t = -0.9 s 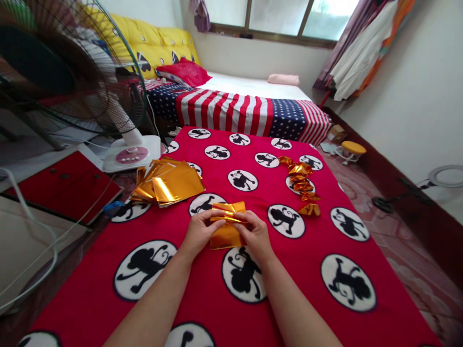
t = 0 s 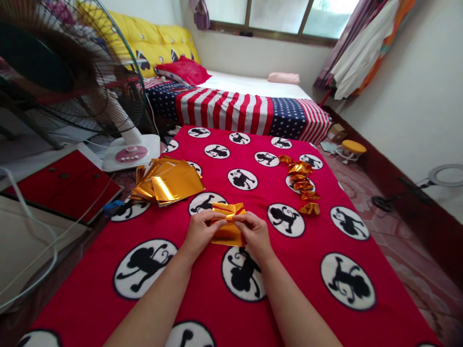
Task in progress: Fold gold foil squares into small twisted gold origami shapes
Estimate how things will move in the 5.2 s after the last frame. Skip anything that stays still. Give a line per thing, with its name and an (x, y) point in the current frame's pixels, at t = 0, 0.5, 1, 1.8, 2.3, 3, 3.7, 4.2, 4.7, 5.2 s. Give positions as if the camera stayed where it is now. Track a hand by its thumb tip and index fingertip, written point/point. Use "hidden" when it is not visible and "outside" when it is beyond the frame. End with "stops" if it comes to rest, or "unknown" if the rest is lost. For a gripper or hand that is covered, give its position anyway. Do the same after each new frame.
left hand: (226, 220)/(227, 218) (227, 221)/(227, 222) (226, 219)/(226, 219) (227, 219)/(223, 209) (222, 216)/(220, 209) (221, 215)/(219, 208) (221, 214)/(219, 212) (219, 214)/(219, 216) stops
right hand: (236, 221)/(232, 219) (235, 223)/(236, 210) (235, 226)/(238, 210) (238, 220)/(243, 212) (240, 220)/(245, 211) (243, 216)/(247, 210) (243, 215)/(245, 211) (243, 215)/(244, 210) (244, 215)/(245, 212) (243, 216)/(244, 214)

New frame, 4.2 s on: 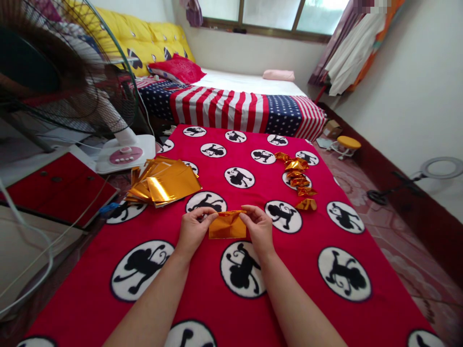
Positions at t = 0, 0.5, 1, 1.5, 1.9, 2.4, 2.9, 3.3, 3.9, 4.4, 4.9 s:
right hand: (240, 213)/(242, 208) (241, 213)/(242, 210) (240, 214)/(242, 212) (240, 213)/(243, 211) (243, 213)/(244, 211) (243, 212)/(243, 213) (243, 212)/(243, 211) (244, 212)/(243, 211) (242, 213)/(240, 215) (242, 216)/(240, 217) (236, 213)/(235, 217)

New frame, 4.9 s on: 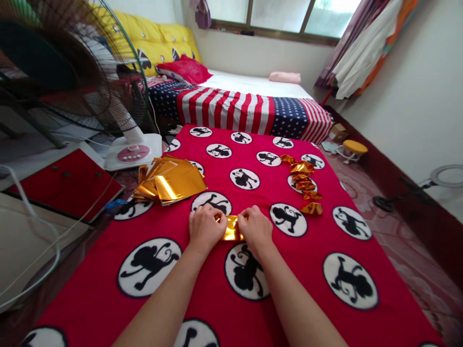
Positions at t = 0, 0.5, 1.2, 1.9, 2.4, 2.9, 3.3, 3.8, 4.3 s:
left hand: (222, 215)/(222, 218) (227, 213)/(222, 218) (218, 216)/(214, 216) (227, 216)/(219, 216) (226, 217)/(218, 217) (218, 219)/(218, 216) (215, 219)/(217, 216) (215, 218)/(218, 217) (235, 216)/(217, 216)
right hand: (241, 214)/(240, 218) (237, 214)/(241, 218) (248, 216)/(244, 215) (231, 216)/(241, 217) (240, 218)/(241, 219) (250, 222)/(242, 218) (242, 217)/(241, 220) (248, 221)/(243, 218) (250, 221)/(242, 218)

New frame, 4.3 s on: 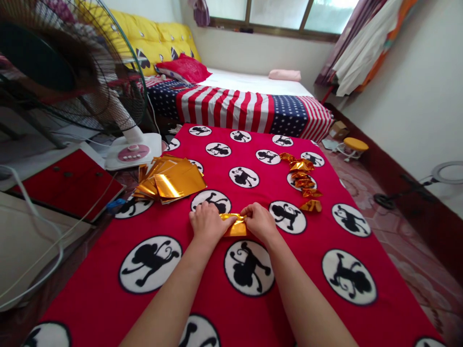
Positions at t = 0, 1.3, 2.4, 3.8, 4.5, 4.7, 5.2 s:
gold foil square with white back: (231, 226) (230, 226) (229, 227) (229, 227) (231, 227) (232, 226) (242, 189)
left hand: (235, 213)/(217, 214) (218, 212)/(217, 214) (216, 213)/(216, 214) (228, 222)/(226, 204) (223, 221)/(225, 204) (223, 222)/(226, 204) (225, 195)/(215, 180)
right hand: (249, 219)/(241, 216) (202, 235)/(217, 209) (219, 244)/(232, 216) (223, 242)/(232, 216) (239, 228)/(241, 212) (245, 220)/(246, 204) (252, 194)/(251, 195)

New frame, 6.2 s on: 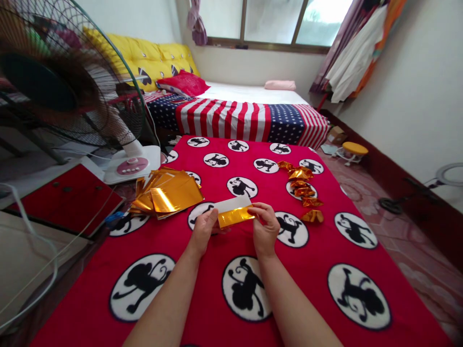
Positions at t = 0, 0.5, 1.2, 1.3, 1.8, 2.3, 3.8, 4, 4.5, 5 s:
left hand: (220, 210)/(228, 213) (221, 211)/(216, 203) (206, 206)/(209, 198) (207, 207)/(211, 202) (222, 217)/(217, 197) (220, 219)/(224, 211) (214, 221)/(225, 216) (214, 229)/(232, 215) (223, 218)/(228, 221) (221, 218)/(221, 218)
right hand: (256, 216)/(249, 211) (248, 226)/(241, 230) (253, 211)/(253, 208) (254, 211)/(255, 207) (247, 214)/(250, 209) (254, 211)/(247, 206) (252, 226)/(238, 219) (253, 230)/(237, 218) (243, 221)/(238, 222) (242, 216)/(241, 220)

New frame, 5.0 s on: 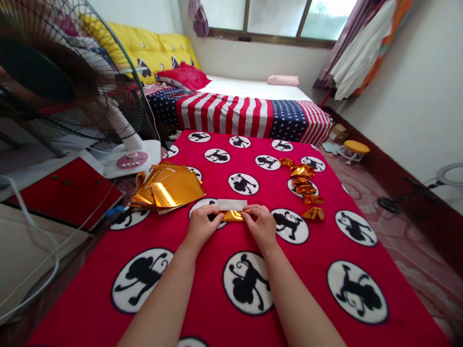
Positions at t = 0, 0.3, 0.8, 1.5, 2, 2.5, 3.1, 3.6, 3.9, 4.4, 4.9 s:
left hand: (222, 214)/(222, 214) (221, 215)/(220, 214) (219, 211)/(218, 211) (219, 211)/(218, 209) (219, 210)/(218, 207) (218, 210)/(218, 206) (219, 210)/(218, 205) (217, 208)/(220, 209) (219, 209)/(217, 209) (219, 213)/(218, 210) (233, 214)/(238, 213)

